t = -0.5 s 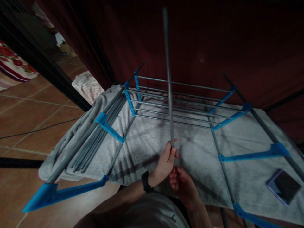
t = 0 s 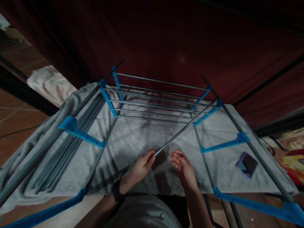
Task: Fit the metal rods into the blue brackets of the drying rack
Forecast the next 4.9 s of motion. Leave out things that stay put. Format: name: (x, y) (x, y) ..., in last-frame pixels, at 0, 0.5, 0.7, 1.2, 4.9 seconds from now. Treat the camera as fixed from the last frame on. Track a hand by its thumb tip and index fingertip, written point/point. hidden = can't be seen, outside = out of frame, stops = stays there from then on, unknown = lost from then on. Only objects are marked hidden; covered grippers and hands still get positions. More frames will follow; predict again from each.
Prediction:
gray metal rod: (177, 136) (156, 155) (155, 157) (153, 156) (161, 153)
left hand: (155, 158)/(157, 157) (142, 162)/(144, 162) (140, 162)/(141, 162) (135, 161)/(133, 161) (131, 147)/(129, 149)
right hand: (177, 154)/(177, 153) (184, 150)/(184, 148) (187, 150)/(186, 149) (188, 153)/(189, 154) unknown

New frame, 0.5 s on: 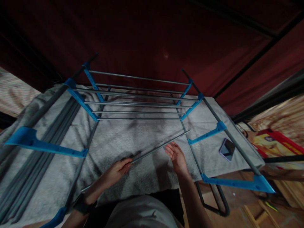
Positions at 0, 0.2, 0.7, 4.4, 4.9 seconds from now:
left hand: (131, 165)/(133, 165) (128, 166)/(130, 166) (123, 166)/(122, 166) (116, 152)/(114, 154) (120, 153)/(114, 154)
right hand: (172, 146)/(172, 144) (175, 145)/(175, 144) (176, 148)/(178, 149) unknown

